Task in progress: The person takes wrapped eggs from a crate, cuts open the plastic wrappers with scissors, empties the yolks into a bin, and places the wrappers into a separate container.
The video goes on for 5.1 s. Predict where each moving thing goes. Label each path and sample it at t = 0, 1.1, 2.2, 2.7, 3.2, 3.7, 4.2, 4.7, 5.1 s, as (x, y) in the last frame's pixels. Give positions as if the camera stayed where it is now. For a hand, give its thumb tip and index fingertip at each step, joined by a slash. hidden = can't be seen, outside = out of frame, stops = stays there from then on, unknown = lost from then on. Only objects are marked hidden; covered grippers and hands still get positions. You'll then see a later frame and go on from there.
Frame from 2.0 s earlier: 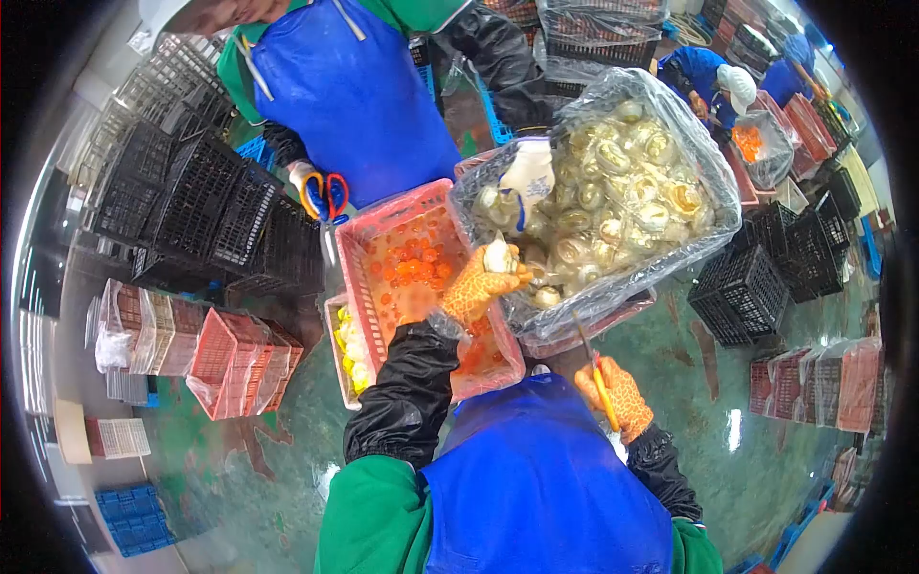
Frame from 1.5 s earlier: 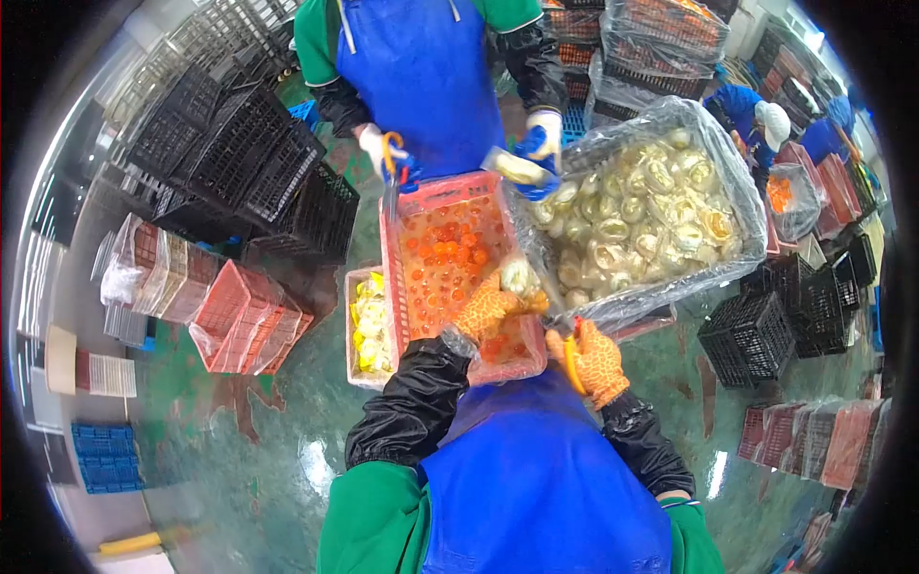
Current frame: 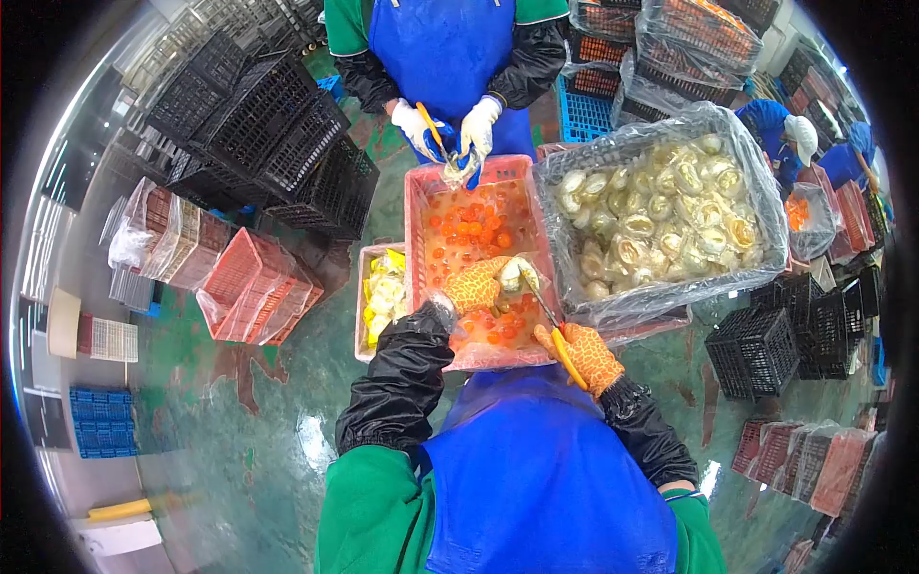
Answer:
scissors with orange and red handles: (556, 333) (542, 328) (542, 327) (542, 324) (544, 346) (597, 375) (615, 377) (603, 378) (593, 371)
plastic-wrapped egg: (517, 276) (492, 285) (480, 281) (429, 254) hidden hidden hidden hidden hidden
left hand: (511, 294)/(521, 266) (480, 271)/(491, 278) (485, 287)/(498, 286) (435, 264)/(431, 258) (411, 267)/(401, 260) (636, 282)/(639, 244) (636, 283)/(637, 269) (575, 280)/(583, 263) (563, 266)/(571, 252)
right hand: (540, 332)/(557, 349) (527, 333)/(550, 347) (540, 332)/(550, 366) (530, 326)/(542, 356) (530, 351)/(541, 370) (582, 380)/(587, 389) (605, 383)/(599, 383) (586, 380)/(597, 400) (579, 371)/(590, 394)

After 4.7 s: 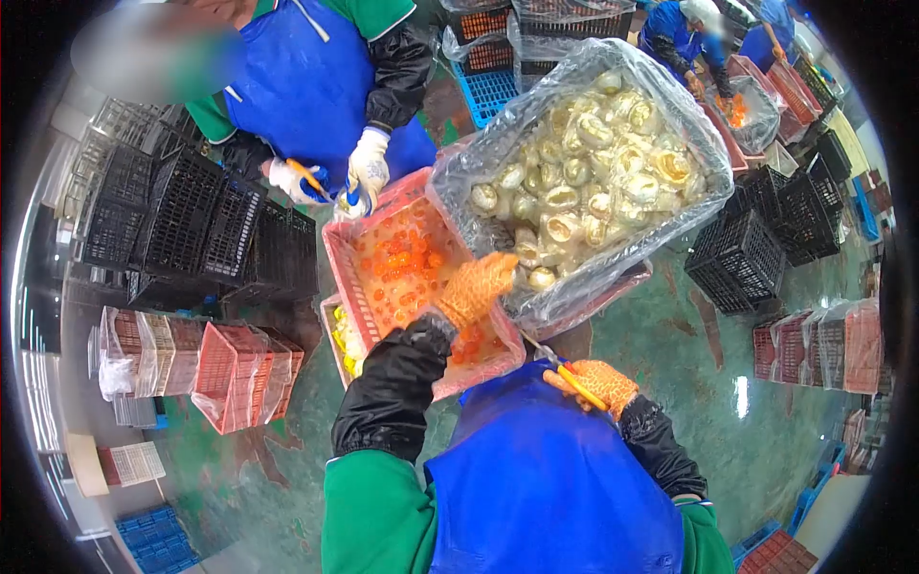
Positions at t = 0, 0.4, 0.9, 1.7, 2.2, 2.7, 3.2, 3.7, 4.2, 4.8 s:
scissors with orange and red handles: (566, 373) (551, 371) (522, 341) (491, 340) (479, 352) (471, 354) (467, 344) (471, 338) (484, 352) (529, 378)
plastic-wrapped egg: hidden (493, 271) (476, 290) (443, 298) (424, 308) (420, 320) (415, 313) (415, 310) (313, 331) hidden
left hand: (506, 284)/(509, 263) (488, 275)/(492, 257) (449, 289)/(452, 293) (433, 304)/(452, 301) (426, 307)/(422, 300) (417, 318)/(427, 310) (414, 316)/(413, 319) (409, 316)/(397, 308) (321, 333)/(318, 326) (456, 283)/(445, 259)
right hand: (546, 382)/(568, 396) (535, 378)/(557, 393) (497, 359)/(528, 326) (481, 359)/(481, 350) (462, 365)/(471, 369) (448, 363)/(465, 371) (457, 361)/(476, 355) (461, 350)/(485, 339) (466, 365)/(495, 370) (509, 388)/(531, 386)

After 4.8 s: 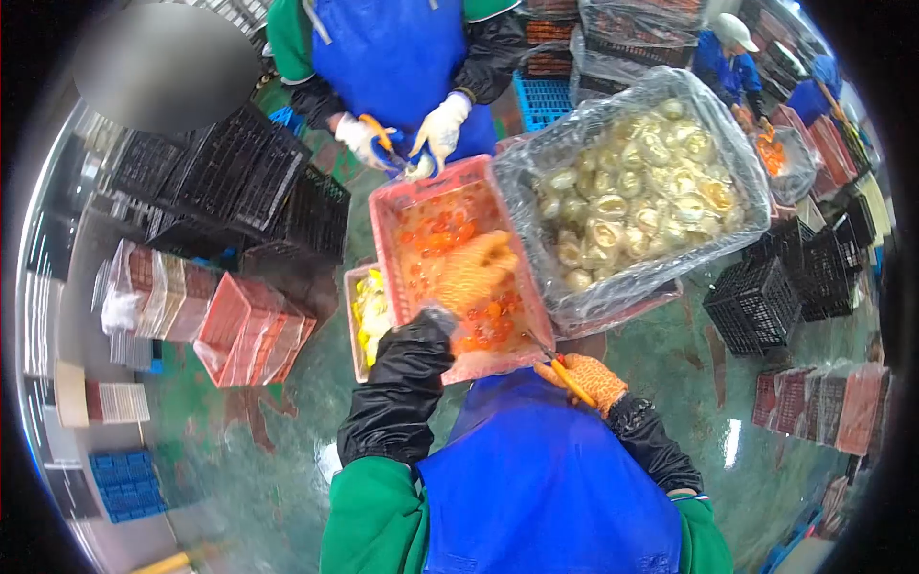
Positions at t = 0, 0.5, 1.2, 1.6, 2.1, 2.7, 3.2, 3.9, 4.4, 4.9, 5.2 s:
scissors with orange and red handles: (560, 370) (606, 378) (638, 336) (603, 328) (578, 319) (565, 327) (533, 331) (514, 329) (512, 331) stops
plastic-wrapped egg: hidden hidden (556, 239) (537, 249) (545, 265) (535, 269) (491, 277) (455, 285) stops
left hand: (509, 264)/(501, 240) (626, 248)/(613, 222) (546, 244)/(548, 230) (519, 244)/(529, 234) (520, 247)/(522, 246) (519, 258)/(520, 258) (494, 267)/(499, 267) (449, 277)/(453, 278) (440, 279)/(445, 272) (444, 282)/(443, 261) (440, 277)/(445, 262)
right hand: (541, 376)/(558, 380) (596, 382)/(592, 381) (625, 326)/(624, 333) (580, 326)/(600, 318) (555, 333)/(588, 300) (553, 330)/(560, 331) (525, 342)/(525, 346) (504, 339)/(520, 342) (496, 338)/(512, 353) (481, 345)/(496, 347) (488, 345)/(497, 347)

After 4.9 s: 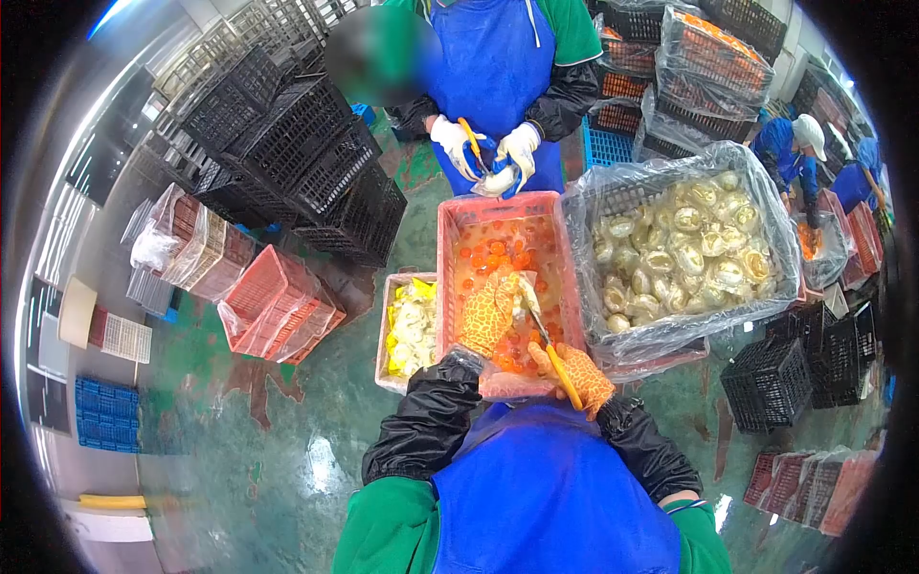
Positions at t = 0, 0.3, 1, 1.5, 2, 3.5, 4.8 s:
scissors with orange and red handles: (551, 352) (553, 353) (546, 354) (535, 364) (528, 364) (579, 385) (605, 408)
plastic-wrapped egg: (518, 294) (515, 300) (513, 306) (512, 316) (499, 310) hidden hidden
left hand: (504, 296)/(506, 278) (502, 291)/(507, 279) (503, 295)/(513, 296) (516, 308)/(500, 294) (510, 313)/(502, 299) (596, 294)/(589, 274) (593, 302)/(596, 268)
right hand: (530, 359)/(540, 366) (536, 360)/(540, 366) (549, 353)/(552, 386) (531, 347)/(533, 380) (529, 351)/(532, 386) (567, 381)/(565, 403) (592, 402)/(600, 421)

